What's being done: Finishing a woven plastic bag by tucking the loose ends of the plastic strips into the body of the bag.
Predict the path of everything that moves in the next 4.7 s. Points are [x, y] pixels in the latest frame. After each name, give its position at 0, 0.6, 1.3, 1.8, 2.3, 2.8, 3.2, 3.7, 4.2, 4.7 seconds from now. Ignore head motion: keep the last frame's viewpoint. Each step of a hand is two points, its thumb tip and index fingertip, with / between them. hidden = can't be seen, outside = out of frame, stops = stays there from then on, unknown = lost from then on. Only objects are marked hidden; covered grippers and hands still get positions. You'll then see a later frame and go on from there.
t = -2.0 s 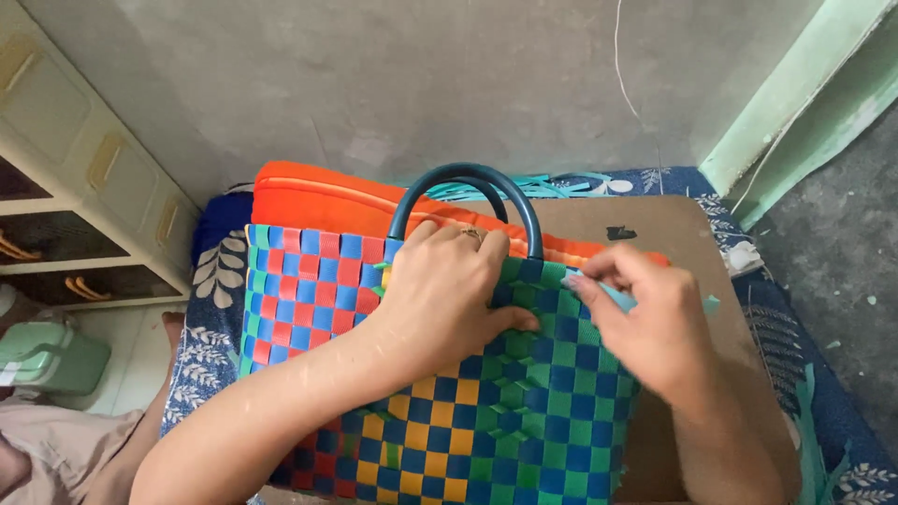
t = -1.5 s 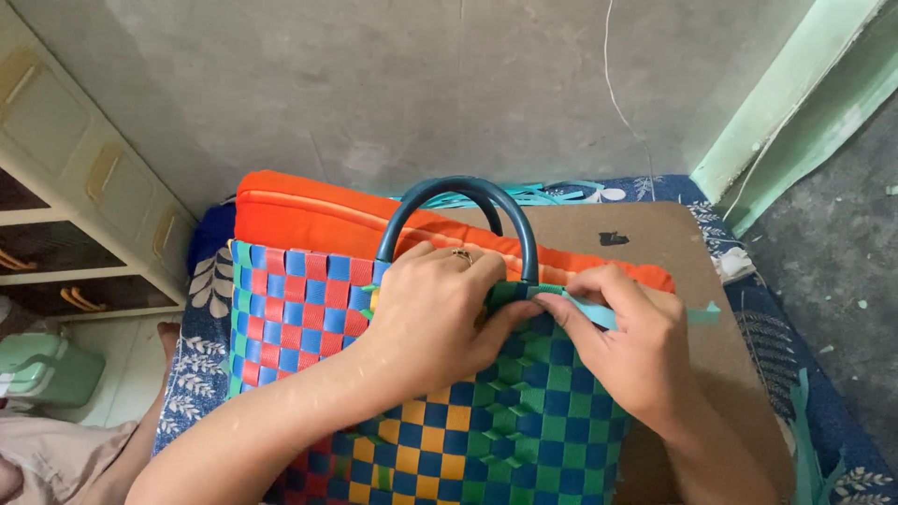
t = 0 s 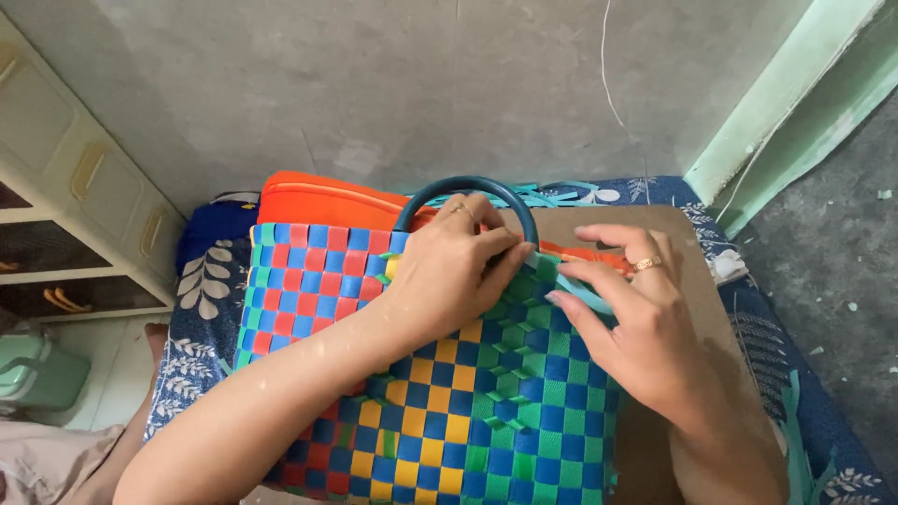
multicolored woven bag with orange cushion inside: [435, 358] [431, 360] [434, 356] [435, 356] [431, 358] [437, 359] [447, 298] [484, 275] [493, 247] [494, 242]
light teal plastic strip: [586, 295] [515, 251] [458, 231] [461, 225] [514, 269] [592, 261] [609, 239] [625, 246] [624, 200] [630, 211]
left hand: [526, 250]/[515, 246] [473, 191]/[471, 199] [342, 146]/[378, 168] [502, 199]/[489, 236] [522, 264]/[513, 242] [507, 297]/[476, 253] [543, 269]/[503, 233] [587, 264]/[537, 233] [601, 222]/[564, 172] [595, 219]/[564, 162]
right hand: [556, 299]/[561, 267] [577, 304]/[563, 271] [578, 289]/[573, 274] [569, 296]/[560, 261] [536, 301]/[534, 242] [588, 281]/[565, 277] [625, 264]/[614, 251] [640, 256]/[621, 266] [640, 218]/[628, 226] [625, 241]/[620, 230]

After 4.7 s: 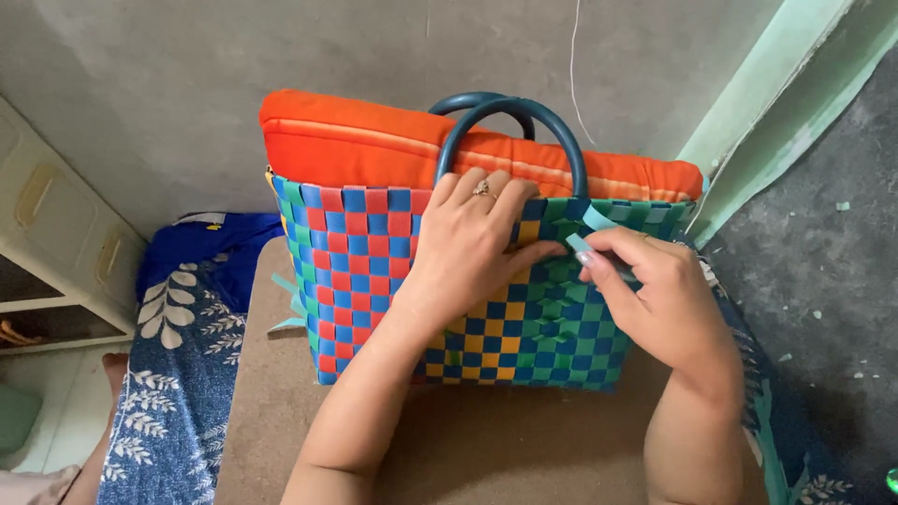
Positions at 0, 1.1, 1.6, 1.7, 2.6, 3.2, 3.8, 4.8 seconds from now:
multicolored woven bag with orange cushion inside: [474, 264] [472, 280] [474, 273] [473, 272] [482, 275] [477, 284] stops
light teal plastic strip: [592, 231] [596, 253] [583, 236] [562, 239] [547, 227] [503, 243] [463, 285] [409, 227]
left hand: [563, 240]/[532, 191] [553, 277]/[548, 228] [552, 256]/[547, 214] [553, 250]/[547, 214] [482, 213]/[479, 217] [391, 210]/[401, 223] [491, 297]/[440, 145] [488, 224]/[514, 213]
right hand: [590, 259]/[585, 249] [570, 250]/[587, 242] [593, 242]/[588, 232] [578, 242]/[573, 237] [591, 278]/[600, 248] [588, 272]/[593, 247] [584, 265]/[593, 240] [569, 231]/[600, 231]

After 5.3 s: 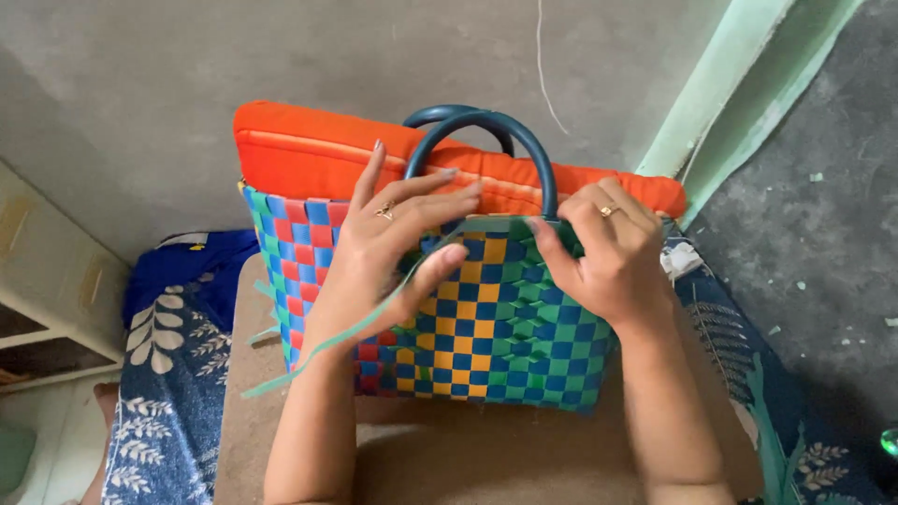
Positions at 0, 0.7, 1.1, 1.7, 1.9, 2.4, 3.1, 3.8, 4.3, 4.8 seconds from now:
multicolored woven bag with orange cushion inside: [446, 278] [446, 281] [448, 280] [451, 282] [449, 279] [450, 277] [460, 277] [454, 286] [460, 290] [470, 295]
light teal plastic strip: [379, 311] [422, 330] [396, 324] [324, 279] [399, 337] [395, 316] [395, 318] [486, 311] [539, 242] [600, 232]
left hand: [467, 252]/[475, 206] [471, 225]/[465, 222] [459, 220]/[445, 236] [451, 219]/[431, 233] [484, 237]/[457, 236] [464, 218]/[465, 223] [476, 225]/[458, 225] [484, 236]/[474, 215] [473, 253]/[454, 250] [506, 247]/[498, 235]
right hand: [537, 211]/[560, 219] [533, 213]/[558, 215] [532, 213]/[558, 218] [534, 212]/[559, 218] [533, 212]/[556, 217] [531, 211]/[557, 218] [576, 214]/[583, 215] [498, 309]/[475, 294] [569, 253]/[570, 248] [558, 286]/[540, 257]

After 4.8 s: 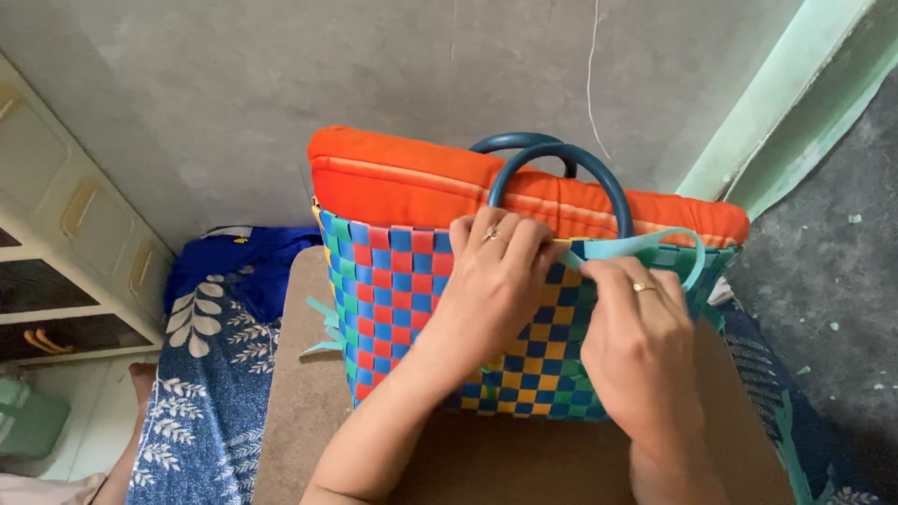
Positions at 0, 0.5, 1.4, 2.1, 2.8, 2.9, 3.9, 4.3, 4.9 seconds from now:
multicolored woven bag with orange cushion inside: [516, 292] [515, 294] [513, 289] [512, 293] [517, 297] [518, 297] [543, 300] [550, 286] [547, 297]
light teal plastic strip: [645, 243] [646, 259] [664, 254] [649, 239] [628, 289] [627, 289] [514, 256] [464, 270] [491, 363]
left hand: [554, 250]/[549, 238] [539, 285]/[551, 235] [538, 291]/[566, 234] [540, 279]/[540, 255] [538, 271]/[529, 245] [540, 271]/[524, 252] [406, 223]/[368, 240] [357, 297]/[328, 297] [470, 327]/[490, 296]
right hand: [599, 291]/[585, 262] [578, 274]/[575, 264] [587, 270]/[588, 257] [576, 267]/[576, 263] [744, 238]/[624, 231] [713, 221]/[647, 224] [702, 203]/[701, 273] [706, 194]/[713, 258] [696, 210]/[713, 270]

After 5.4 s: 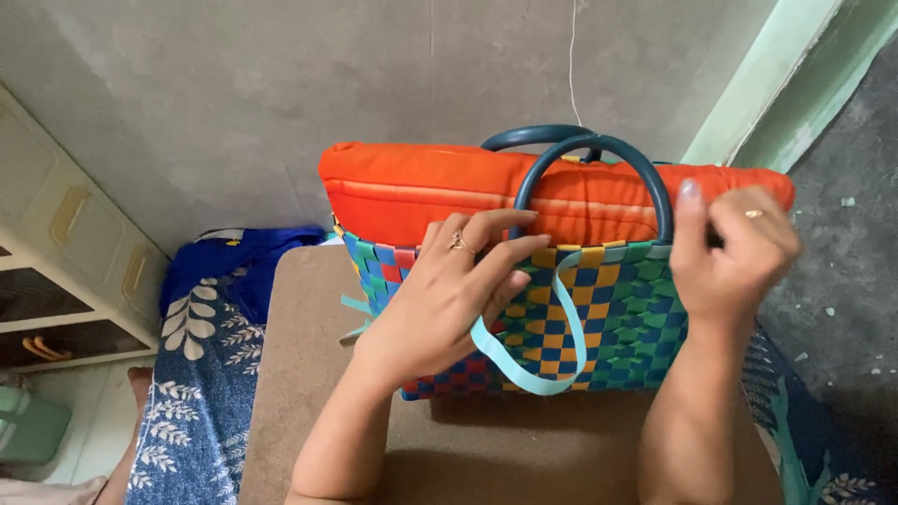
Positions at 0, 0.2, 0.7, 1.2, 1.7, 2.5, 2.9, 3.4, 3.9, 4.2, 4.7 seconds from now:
multicolored woven bag with orange cushion inside: [544, 281] [538, 279] [541, 279] [545, 281] [543, 279] [536, 284] [533, 286] [538, 284] [541, 294] [538, 299] [539, 286]
light teal plastic strip: [547, 379] [554, 378] [578, 310] [611, 283] [596, 277] [600, 282] [539, 252] [547, 250] [537, 287] [480, 312] [508, 374]
left hand: [524, 280]/[542, 239] [532, 275]/[538, 237] [538, 271]/[537, 225] [524, 287]/[540, 231] [528, 286]/[540, 233] [523, 274]/[537, 246] [524, 267]/[514, 243] [513, 278]/[488, 286] [464, 331]/[443, 334] [393, 358]/[386, 359] [444, 383]/[440, 374]
right hand: [694, 191]/[705, 240] [664, 284]/[653, 276] [566, 372]/[561, 361] [620, 298]/[625, 305] [601, 279]/[606, 286] [580, 278]/[595, 269] [568, 252]/[569, 248] [536, 283]/[543, 262] [623, 304]/[582, 275] [596, 322]/[580, 285] [576, 288]/[583, 246]

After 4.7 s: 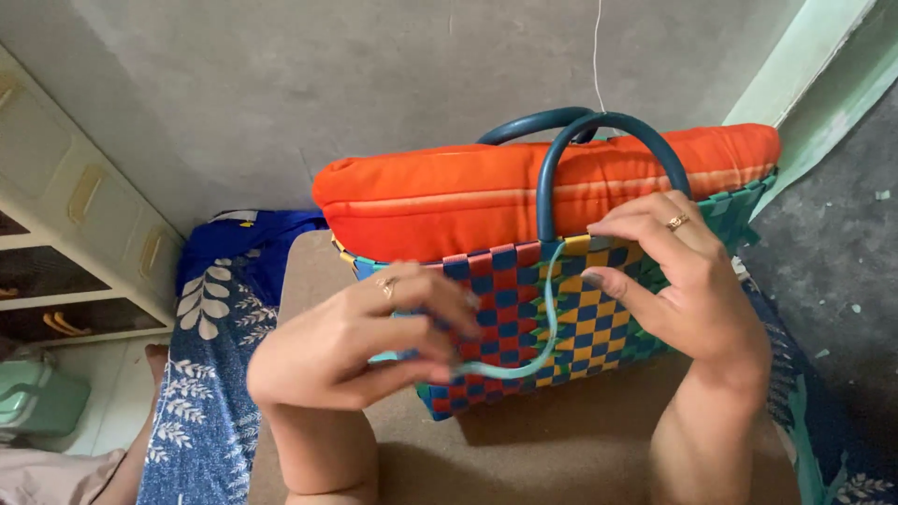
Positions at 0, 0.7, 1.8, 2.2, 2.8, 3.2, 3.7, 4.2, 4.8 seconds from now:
light teal plastic strip: [512, 370] [554, 357] [591, 291] [549, 271] [558, 320] [555, 313] [554, 316] [559, 317] [441, 285]
left hand: [445, 377]/[441, 368] [512, 303]/[504, 299] [526, 299]/[529, 236] [521, 306]/[537, 248] [499, 296]/[487, 275] [497, 276]/[485, 252] [497, 268]/[478, 271] [481, 312]/[467, 314] [383, 339]/[360, 337]
right hand: [587, 280]/[596, 236] [568, 368]/[560, 341] [589, 289]/[600, 303] [573, 275]/[580, 287] [535, 308]/[559, 261] [554, 284]/[563, 248] [550, 277]/[561, 244] [564, 292]/[567, 271] [576, 264]/[587, 252]

